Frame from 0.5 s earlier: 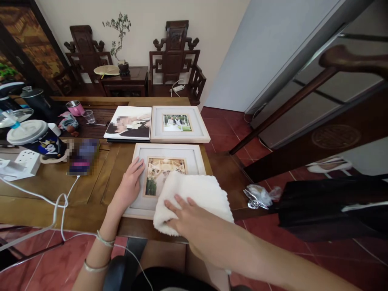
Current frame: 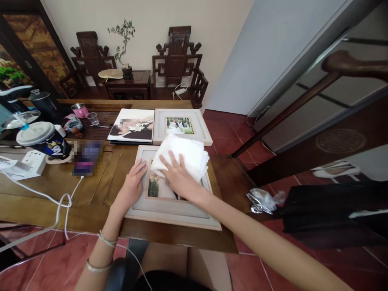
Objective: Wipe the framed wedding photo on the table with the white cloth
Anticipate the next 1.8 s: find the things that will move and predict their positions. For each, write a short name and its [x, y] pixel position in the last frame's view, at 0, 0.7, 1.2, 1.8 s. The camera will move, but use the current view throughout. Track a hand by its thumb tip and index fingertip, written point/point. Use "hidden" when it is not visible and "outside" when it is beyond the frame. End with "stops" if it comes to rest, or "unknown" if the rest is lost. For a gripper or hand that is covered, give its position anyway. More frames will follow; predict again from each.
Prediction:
white cloth: [181, 158] [175, 163] [166, 188] [173, 194]
left hand: [140, 177]/[151, 167] [142, 174]/[149, 163] [143, 174]/[147, 160] [145, 174]/[149, 163]
right hand: [171, 179]/[159, 171] [164, 182]/[151, 174] [159, 209]/[148, 207] [172, 219]/[153, 217]

